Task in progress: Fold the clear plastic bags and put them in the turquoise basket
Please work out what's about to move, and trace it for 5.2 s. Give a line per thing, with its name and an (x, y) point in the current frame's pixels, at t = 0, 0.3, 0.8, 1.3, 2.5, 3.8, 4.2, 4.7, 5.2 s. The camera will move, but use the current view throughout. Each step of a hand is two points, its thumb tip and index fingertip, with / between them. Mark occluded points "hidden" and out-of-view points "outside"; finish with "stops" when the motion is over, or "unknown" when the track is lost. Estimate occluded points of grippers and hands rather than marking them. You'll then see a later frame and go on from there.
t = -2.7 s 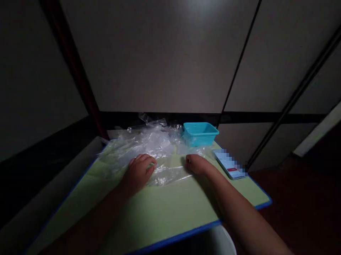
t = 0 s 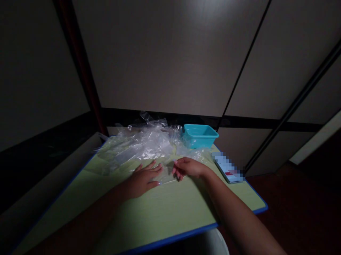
clear plastic bag: (167, 174) (169, 174) (162, 175) (166, 176) (163, 180) (160, 182) (162, 182) (161, 179) (157, 181)
left hand: (157, 183)/(165, 170) (157, 184)/(165, 170) (158, 184)/(164, 169) (158, 184)/(164, 169) (163, 190)/(157, 181) (162, 192)/(157, 184) (161, 187)/(159, 186) (155, 185)/(155, 183) (143, 189)/(141, 188)
right hand: (172, 161)/(174, 174) (181, 159)/(183, 171) (159, 184)/(160, 165) (174, 171)/(179, 158) (169, 171)/(170, 156) (161, 178)/(161, 162) (162, 177)/(161, 162) (165, 174)/(165, 160) unknown

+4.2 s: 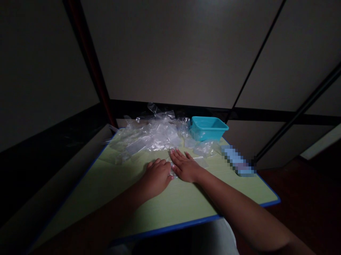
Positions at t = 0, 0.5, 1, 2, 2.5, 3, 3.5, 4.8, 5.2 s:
left hand: (171, 176)/(169, 175) (166, 174)/(165, 172) (154, 178)/(153, 177) (160, 179)/(155, 179) (167, 168)/(165, 162) (163, 169)/(172, 154) (172, 170)/(176, 156) (181, 178)/(181, 162) (177, 177)/(174, 162)

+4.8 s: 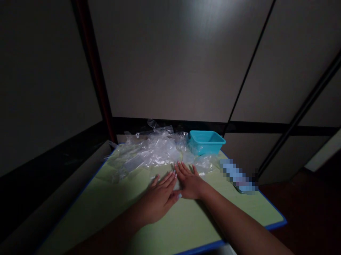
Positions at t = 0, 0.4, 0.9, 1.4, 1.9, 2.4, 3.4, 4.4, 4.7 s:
clear plastic bag: (176, 185) (176, 182) (174, 183) (180, 185) (182, 184) (182, 185) (177, 192) (178, 196) (177, 197)
left hand: (180, 197)/(180, 179) (176, 197)/(172, 179) (169, 191)/(166, 173) (168, 190)/(176, 178) (171, 191)/(178, 179) (170, 186)/(176, 175) (169, 188)/(172, 174) (168, 193)/(167, 189) (166, 184)/(167, 183)
right hand: (173, 193)/(175, 166) (171, 194)/(175, 165) (171, 195)/(174, 166) (194, 153)/(196, 148) (187, 164)/(187, 165) (184, 174)/(184, 172) (181, 184)/(181, 181) (180, 187)/(180, 186) (179, 181)/(179, 175)

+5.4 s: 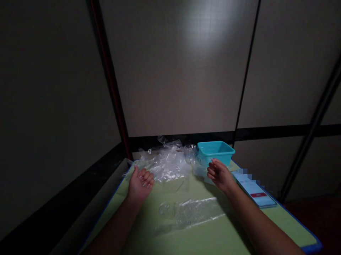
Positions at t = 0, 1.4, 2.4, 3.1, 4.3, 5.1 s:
clear plastic bag: (191, 212) (191, 212) (191, 212) (191, 212) (185, 209) (185, 207)
left hand: (138, 165)/(139, 179) (148, 167)/(147, 182) (149, 169)/(146, 192) (153, 171)/(146, 190) (170, 199)/(163, 199) (175, 199)/(175, 199)
right hand: (211, 161)/(217, 166) (206, 166)/(211, 169) (205, 166)/(211, 170) (207, 164)/(212, 169) (196, 186)/(194, 192) (197, 179)/(200, 183)

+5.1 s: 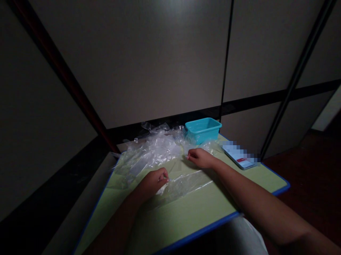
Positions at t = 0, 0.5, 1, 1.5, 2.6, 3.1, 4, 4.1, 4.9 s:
left hand: (168, 180)/(168, 180) (161, 168)/(160, 169) (152, 159)/(155, 165) (163, 167)/(164, 173) (145, 158)/(143, 162) (148, 159)/(147, 162) (169, 176)/(169, 174) stops
right hand: (187, 158)/(191, 161) (188, 159)/(192, 161) (187, 160)/(192, 162) (187, 160)/(192, 163) (184, 159)/(186, 168) (184, 158)/(187, 163) (179, 175)/(179, 168) (179, 176)/(180, 170) (180, 171)/(180, 171)

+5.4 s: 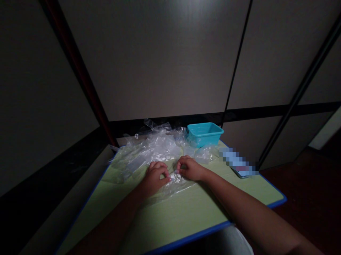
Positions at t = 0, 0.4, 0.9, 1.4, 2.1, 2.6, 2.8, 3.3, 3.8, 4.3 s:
clear plastic bag: (172, 185) (172, 184) (172, 185) (173, 186) (172, 186) (170, 184) (170, 184) (170, 184) (164, 187) (165, 186)
left hand: (170, 179)/(168, 179) (169, 179)/(168, 180) (170, 179)/(169, 182) (169, 181)/(168, 183) (170, 180)/(168, 183) (166, 174)/(165, 175) (164, 172)/(163, 171) (164, 172)/(157, 156) (155, 165)/(152, 153) (158, 162)/(153, 152)

